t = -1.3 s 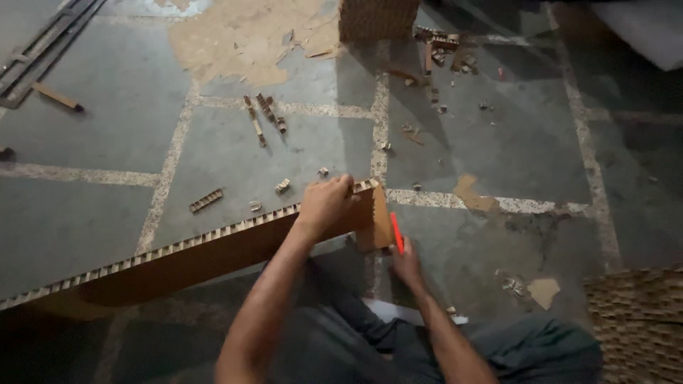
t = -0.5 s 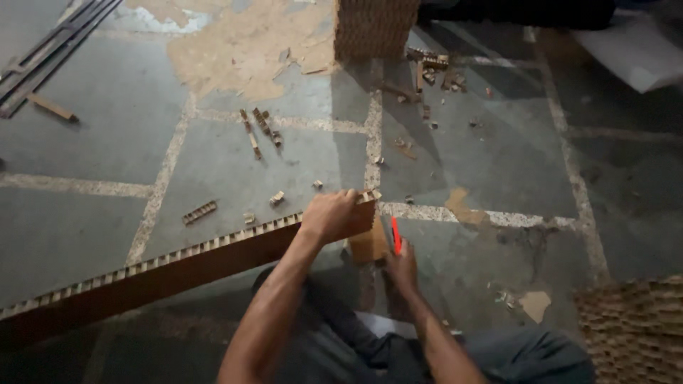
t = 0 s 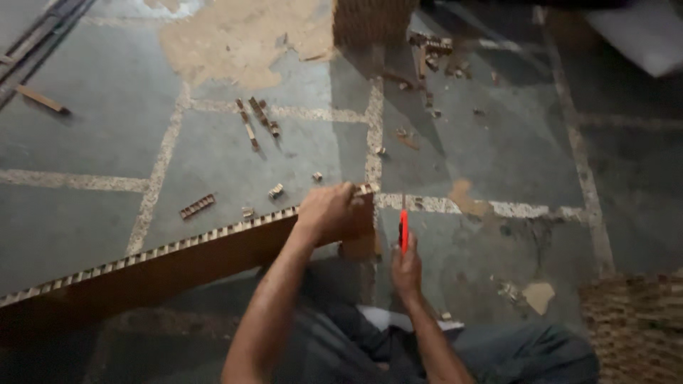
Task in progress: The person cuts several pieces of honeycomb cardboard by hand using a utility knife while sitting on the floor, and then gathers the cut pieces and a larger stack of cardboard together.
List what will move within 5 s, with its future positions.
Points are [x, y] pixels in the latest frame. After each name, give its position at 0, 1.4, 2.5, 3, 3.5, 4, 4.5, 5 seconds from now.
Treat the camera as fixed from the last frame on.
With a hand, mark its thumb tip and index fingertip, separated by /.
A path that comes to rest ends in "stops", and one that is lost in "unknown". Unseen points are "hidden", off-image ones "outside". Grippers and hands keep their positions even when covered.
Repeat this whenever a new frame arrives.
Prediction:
orange utility knife: [404, 229] [367, 211] [373, 242] [377, 243] [411, 249] outside [375, 317] [435, 251]
long honeycomb cardboard strip: [192, 265] [196, 265] [211, 263] [215, 260] [202, 269] [207, 259] [238, 242] [208, 271]
left hand: [360, 200]/[347, 196] [349, 198]/[347, 185] [355, 204]/[353, 190] [353, 203]/[351, 190] [356, 207]/[356, 192] [356, 198]/[354, 174] [363, 202]/[364, 176] [299, 234]/[287, 223]
right hand: [397, 246]/[406, 230] [370, 242]/[373, 213] [381, 270]/[377, 245] [386, 265]/[382, 242] [400, 261]/[420, 234] outside/[387, 336] [431, 313]/[427, 276] [430, 268]/[432, 261]

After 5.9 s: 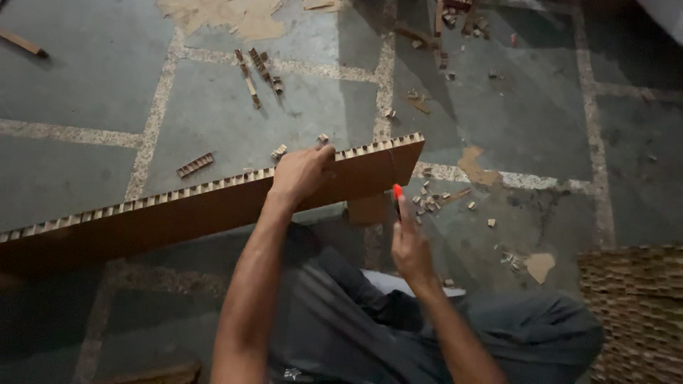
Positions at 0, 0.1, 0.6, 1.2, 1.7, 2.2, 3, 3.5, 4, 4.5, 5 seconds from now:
orange utility knife: [398, 195] [389, 190] [385, 177] [393, 197] [399, 210] [383, 219] [397, 213] outside [315, 104] [409, 201] [380, 174]
long honeycomb cardboard strip: [213, 211] [211, 209] [214, 204] [211, 203] [176, 235] [150, 238] [146, 244] [229, 214] [167, 236] [184, 217] [205, 207]
left hand: [333, 175]/[327, 159] [332, 175]/[326, 155] [335, 171]/[329, 150] [332, 162]/[327, 147] [324, 177]/[321, 157] [323, 184]/[319, 168] [319, 197]/[310, 186] [337, 186]/[329, 173] [327, 191]/[321, 174] [323, 177]/[312, 163] [337, 167]/[324, 153]
right hand: [396, 224]/[404, 195] [391, 219]/[396, 188] [385, 208]/[389, 176] [383, 234]/[384, 201] [396, 227]/[403, 203] [380, 230]/[384, 204] [400, 204]/[406, 194] outside [343, 154]/[321, 28] [403, 222]/[418, 186] [383, 206]/[386, 174]

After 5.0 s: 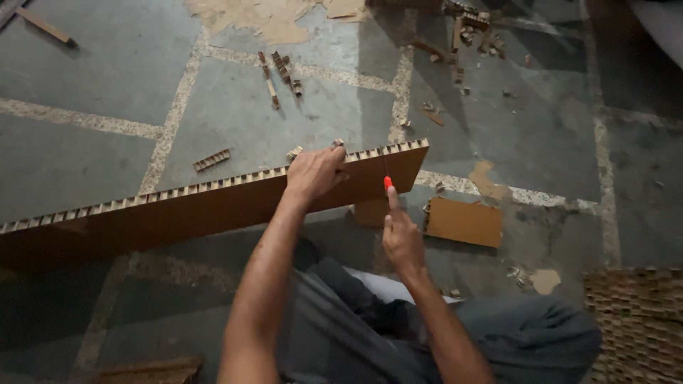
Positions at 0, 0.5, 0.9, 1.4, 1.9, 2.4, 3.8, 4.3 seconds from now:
orange utility knife: [387, 186] [386, 175] [417, 198] [448, 220] [405, 196] [388, 176] [424, 217] [384, 174]
long honeycomb cardboard strip: [219, 207] [223, 204] [201, 200] [197, 211] [223, 199] [226, 201] [212, 206] [219, 201]
small cardboard rectangle: hidden hidden [410, 170] [478, 199] [493, 195] stops
left hand: [347, 176]/[335, 162] [347, 174]/[336, 161] [348, 173]/[337, 164] [305, 185]/[300, 166] [358, 172]/[349, 156] [357, 169]/[348, 154] [353, 172]/[343, 158] [353, 166]/[345, 151]
right hand: [389, 217]/[394, 185] [383, 204]/[390, 175] [387, 240]/[383, 215] [434, 231]/[450, 212] [401, 220]/[413, 191] [387, 207]/[392, 177] [413, 234]/[432, 208] [383, 205]/[389, 173]

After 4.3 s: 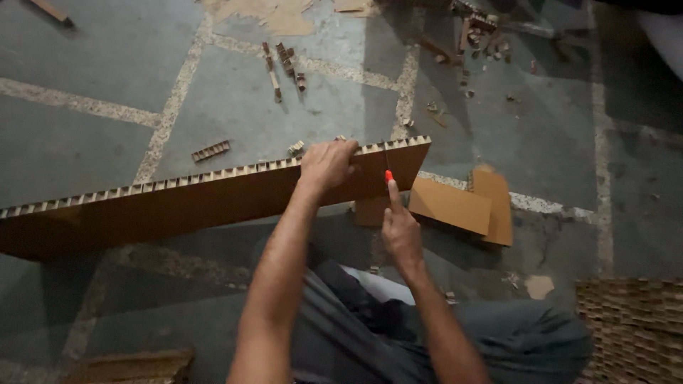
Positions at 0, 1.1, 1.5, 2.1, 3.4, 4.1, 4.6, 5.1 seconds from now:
orange utility knife: [388, 178] [446, 217] [407, 194] [389, 172] [441, 205] [394, 173] [388, 193] [387, 196]
long honeycomb cardboard strip: [219, 201] [192, 213] [227, 200] [232, 197] [250, 193] [261, 189] stops
small cardboard rectangle: hidden [490, 141] [532, 137] stops
left hand: [357, 169]/[350, 153] [315, 185]/[310, 165] [360, 171]/[351, 155] [362, 166]/[353, 150] [349, 168]/[344, 160] [358, 169]/[354, 153] stops
right hand: [386, 209]/[394, 178] [435, 231]/[450, 209] [402, 216]/[414, 187] [388, 204]/[394, 172] [427, 221]/[452, 197] [392, 205]/[400, 174] [386, 226]/[392, 191] [385, 229]/[390, 195]

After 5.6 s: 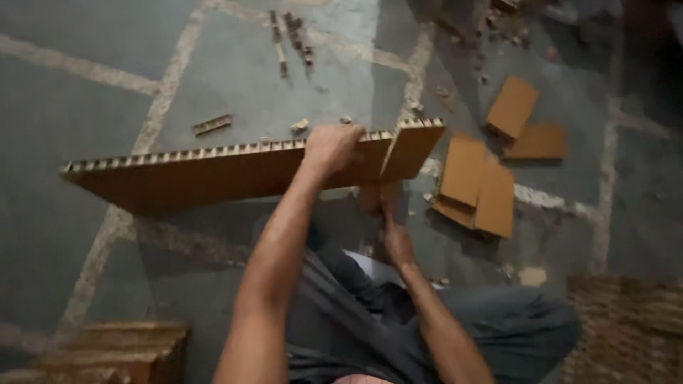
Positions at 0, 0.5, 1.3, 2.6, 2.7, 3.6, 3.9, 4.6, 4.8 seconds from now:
orange utility knife: [418, 197] [455, 201] [399, 164] [408, 190] [396, 181] [436, 206] [446, 212] [409, 177] [406, 176]
long honeycomb cardboard strip: [235, 174] [254, 190] [284, 179] [305, 180] [303, 179] [282, 180] [287, 185] [347, 170] [347, 168]
small cardboard rectangle: [412, 149] [477, 97] stops
small cardboard rectangle: hidden hidden hidden hidden hidden [414, 158] [493, 141] [509, 126] [509, 126]
left hand: [358, 161]/[355, 145] [329, 168]/[326, 157] [362, 165]/[360, 146] [356, 158]/[358, 150] [355, 159]/[354, 148] [358, 155]/[357, 148] [324, 178]/[323, 150] [370, 161]/[370, 142] [370, 160]/[371, 143]
right hand: [384, 231]/[387, 203] [440, 215]/[467, 190] [394, 198]/[405, 166] [402, 213]/[418, 183] [392, 211]/[403, 181] [382, 244]/[381, 222] [435, 227]/[454, 204] [404, 207]/[416, 177] [402, 207]/[414, 176]

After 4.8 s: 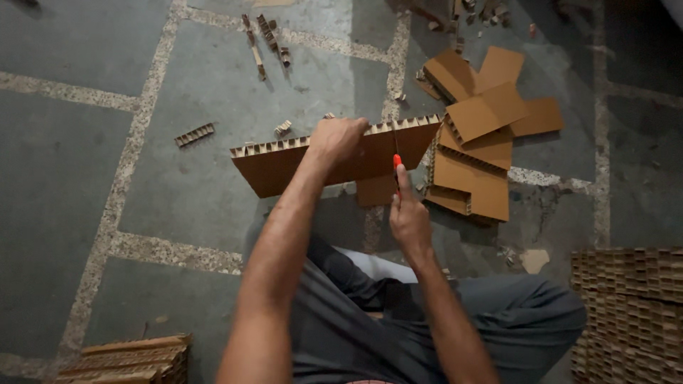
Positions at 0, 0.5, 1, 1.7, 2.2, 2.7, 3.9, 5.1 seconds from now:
orange utility knife: [397, 163] [429, 179] [455, 191] [399, 171] [395, 158] [405, 200] [397, 163] [387, 177]
long honeycomb cardboard strip: [336, 159] [336, 154] [307, 171] [363, 158] [363, 155] [344, 162] [386, 157] [385, 151]
small cardboard rectangle: hidden hidden [507, 155] [553, 160] stops
small cardboard rectangle: hidden hidden hidden hidden hidden [433, 140] [490, 150] [490, 150]
left hand: [359, 148]/[359, 131] [364, 132]/[365, 122] [331, 164]/[339, 126] [359, 148]/[359, 138] [358, 141]/[360, 134] [369, 146]/[366, 139] [360, 145]/[360, 139] [359, 140]/[359, 138]
right hand: [395, 195]/[405, 163] [385, 206]/[397, 172] [441, 206]/[458, 181] [396, 201]/[408, 170] [392, 191]/[402, 161] [398, 207]/[411, 179] [394, 195]/[404, 164] [381, 206]/[391, 178]

